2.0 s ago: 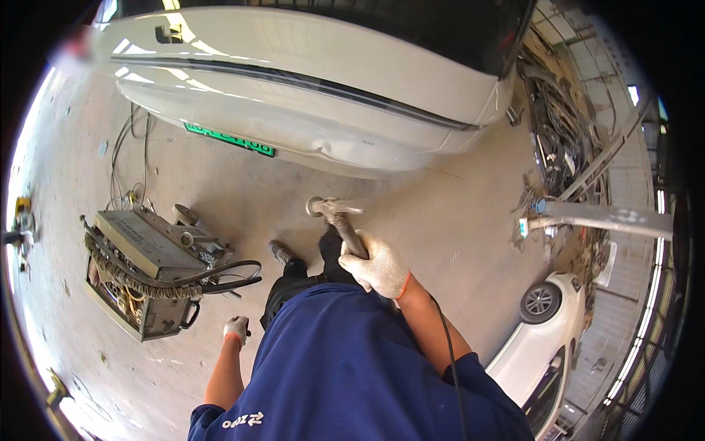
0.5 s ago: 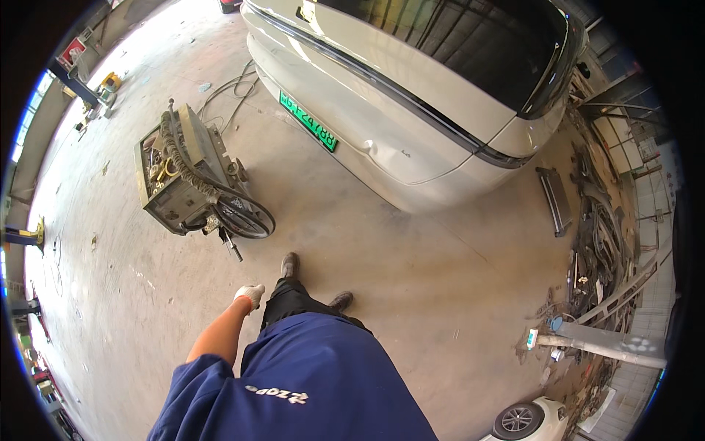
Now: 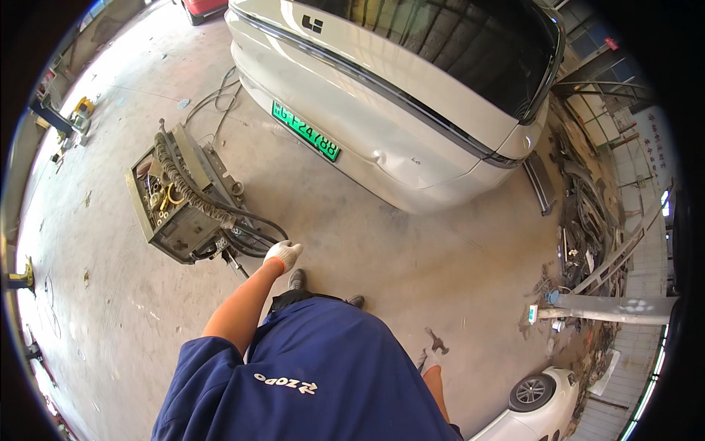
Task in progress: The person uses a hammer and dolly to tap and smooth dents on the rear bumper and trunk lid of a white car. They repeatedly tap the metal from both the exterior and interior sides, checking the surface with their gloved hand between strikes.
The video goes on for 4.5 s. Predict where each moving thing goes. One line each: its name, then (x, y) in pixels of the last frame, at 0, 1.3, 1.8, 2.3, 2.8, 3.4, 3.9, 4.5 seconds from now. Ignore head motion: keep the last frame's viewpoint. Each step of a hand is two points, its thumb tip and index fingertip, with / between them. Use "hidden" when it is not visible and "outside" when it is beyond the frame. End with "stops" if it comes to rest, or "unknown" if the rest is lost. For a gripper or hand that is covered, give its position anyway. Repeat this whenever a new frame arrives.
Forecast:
body hammer: (434, 348) (385, 369) (420, 311) (430, 318) (451, 331) (452, 287) (432, 206) (408, 168)
flat-bladed metal chisel (dolly tool): hidden hidden (400, 283) (421, 306) (442, 326) (440, 282) (424, 199) (369, 120)
left hand: (293, 251)/(292, 251) (277, 247)/(276, 254) (401, 228)/(410, 246) (387, 142)/(388, 110) (393, 151)/(395, 120) (397, 152)/(400, 122) (428, 179)/(427, 189) (372, 128)/(389, 122)
right hand: (426, 343)/(425, 349) (382, 364)/(377, 371) (414, 305)/(411, 294) (423, 316)/(420, 317) (441, 333)/(440, 334) (444, 289)/(442, 291) (424, 212)/(423, 214) (398, 161)/(397, 170)

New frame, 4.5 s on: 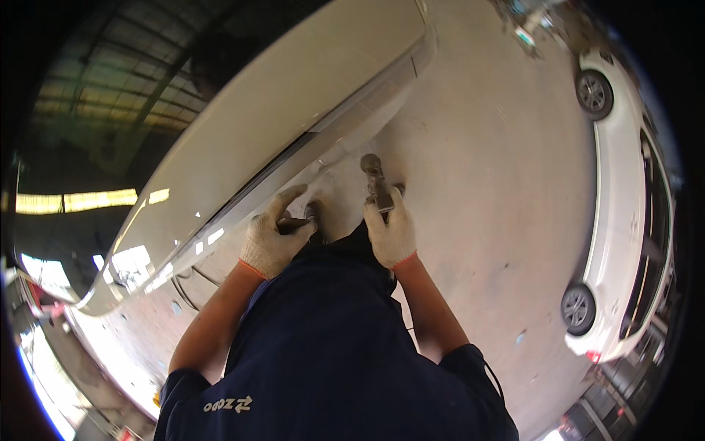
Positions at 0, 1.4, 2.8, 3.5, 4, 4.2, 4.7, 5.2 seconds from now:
body hammer: (378, 187) (344, 171) (341, 179) (402, 225) (480, 215) (504, 205) (525, 187) (519, 173)
flat-bladed metal chisel (dolly tool): (292, 224) (285, 222) (286, 220) (371, 214) (464, 217) (490, 207) (516, 197) (512, 186)
left hand: (307, 226)/(298, 184) (297, 232)/(287, 171) (298, 230)/(288, 166) (382, 196)/(387, 199) (421, 176)/(419, 138) (343, 163)/(331, 120) (359, 150)/(332, 123) (295, 201)/(254, 193)
right hand: (366, 204)/(373, 200) (329, 187)/(333, 174) (332, 188)/(337, 179) (396, 223)/(393, 213) (460, 218)/(456, 214) (490, 204)/(488, 204) (515, 189)/(515, 190) (512, 179)/(511, 180)

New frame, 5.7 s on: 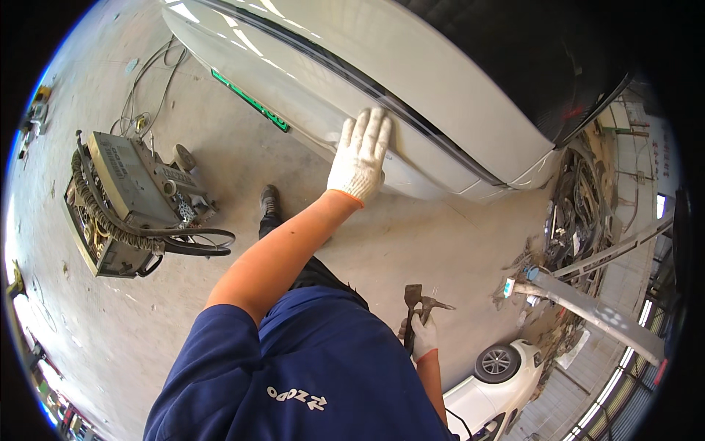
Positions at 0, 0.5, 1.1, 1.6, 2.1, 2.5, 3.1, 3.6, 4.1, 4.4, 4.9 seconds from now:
body hammer: (425, 314) (424, 317) (420, 311) (405, 280) (380, 194) (401, 160) (400, 155) (401, 223) (344, 238) (377, 273) hidden
flat-bladed metal chisel (dolly tool): (410, 315) (408, 319) (404, 313) (385, 275) (292, 211) (279, 231) (279, 233) (290, 217) (317, 219) (362, 262) hidden
left hand: (374, 162)/(385, 117) (345, 128)/(345, 84) (370, 167)/(382, 123) (362, 243)/(364, 228) (288, 188)/(297, 193) (272, 201)/(280, 207) (271, 200)/(280, 210) (282, 194)/(293, 199) (282, 177)/(290, 179) (240, 69)/(249, 72) (234, 29)/(216, 13)
right hand: (415, 313)/(413, 314) (413, 318)/(411, 318) (408, 313)/(406, 314) (391, 279)/(391, 275) (361, 201)/(378, 190) (382, 172)/(390, 152) (376, 161)/(385, 142) (373, 226)/(379, 222) (331, 249)/(341, 243) (365, 278)/(371, 273) (360, 294)/(362, 297)

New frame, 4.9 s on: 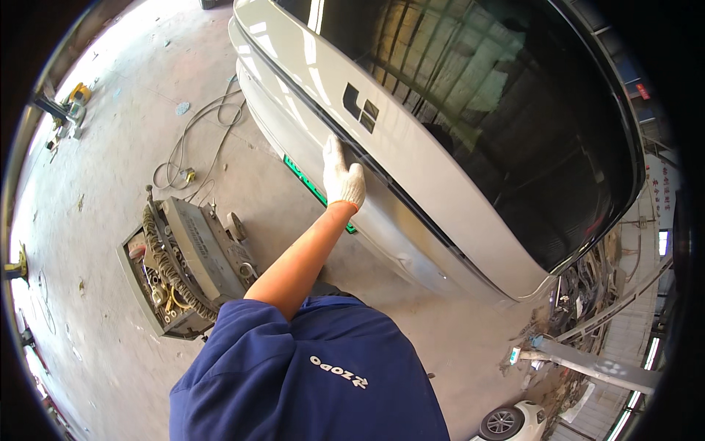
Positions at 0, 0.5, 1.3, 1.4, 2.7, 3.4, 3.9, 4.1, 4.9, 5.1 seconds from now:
body hammer: hidden hidden (432, 388) (433, 391) (442, 379) (437, 368) (429, 368) (427, 367) (426, 375) (426, 378)
white car trunk lid: (380, 171) (380, 171) (380, 171) (380, 171) (467, 241) (512, 221) (571, 232) (563, 170) hidden hidden
left hand: (354, 163)/(334, 135) (354, 168)/(340, 139) (409, 282)/(400, 258) (415, 286)/(406, 261) (436, 346)/(448, 328) (489, 395)/(528, 378) outside/(580, 435) unknown
right hand: (404, 372)/(405, 374) (410, 378)/(411, 381) (418, 389)/(417, 390) (418, 393)/(417, 394) (430, 385)/(429, 387) (427, 374)/(427, 375) (420, 374)/(418, 375) (417, 373)/(416, 376) (415, 352)/(415, 354) (414, 350)/(415, 352)

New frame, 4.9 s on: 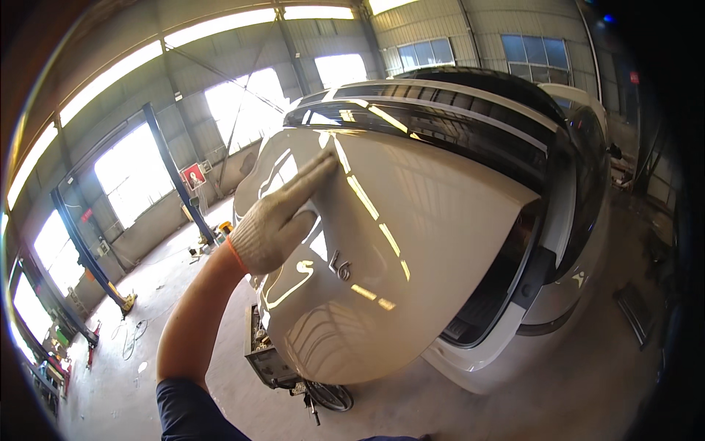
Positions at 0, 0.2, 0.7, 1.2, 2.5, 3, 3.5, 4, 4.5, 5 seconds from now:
body hammer: outside (448, 436) (427, 414) (377, 376) (301, 127) (269, 127) (260, 123) (253, 126) (255, 192) (257, 175)
flat-bladed metal chisel (dolly tool): hidden hidden hidden (332, 361) (188, 251) (263, 106) (300, 57) (308, 38) (304, 40) (301, 43)
white car trunk lid: (386, 138) (372, 125) (337, 7) stops
left hand: (300, 217)/(329, 162) (253, 274)/(287, 243) (318, 407)/(325, 401) (348, 356)/(362, 351) (207, 248)/(196, 239) (266, 103)/(263, 113) (306, 10)/(306, 25) outside/(319, 12) stops
right hand: (458, 439)/outside (456, 436)/(458, 440) (422, 424)/(428, 419) (366, 387)/(363, 370) (314, 172)/(302, 178) (289, 163)/(273, 173) (285, 158)/(266, 169) (283, 162)/(266, 173) (258, 197)/(232, 210) (282, 185)/(243, 203)

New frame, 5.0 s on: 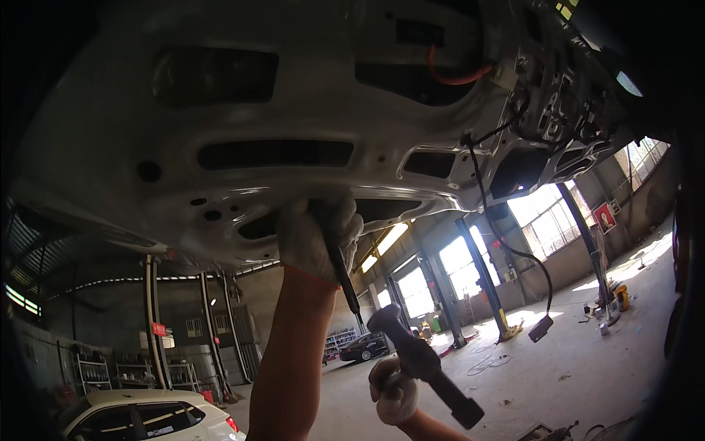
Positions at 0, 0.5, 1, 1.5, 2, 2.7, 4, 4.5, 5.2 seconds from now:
body hammer: (412, 364) (404, 412) (419, 402) (421, 401) (438, 407) (354, 364) (364, 335) (490, 395) (602, 362)
flat-bladed metal chisel (dolly tool): (335, 254) (334, 249) (336, 247) (337, 249) (333, 251) (334, 255) (337, 237) (368, 320) (383, 254)
left hand: (311, 179)/(326, 187) (314, 173)/(324, 190) (310, 169)/(326, 185) (313, 173)/(326, 185) (312, 173)/(319, 191) (314, 170)/(322, 181) (310, 163)/(326, 186) (308, 271)/(360, 288) (311, 172)/(361, 197)
right hand: (389, 391)/(380, 380) (359, 377)/(359, 378) (360, 378)/(365, 375) (382, 388)/(372, 386) (389, 392)/(381, 383) (335, 361)/(345, 352) (353, 354)/(361, 345) (428, 417)/(412, 404) (517, 386)/(480, 342)

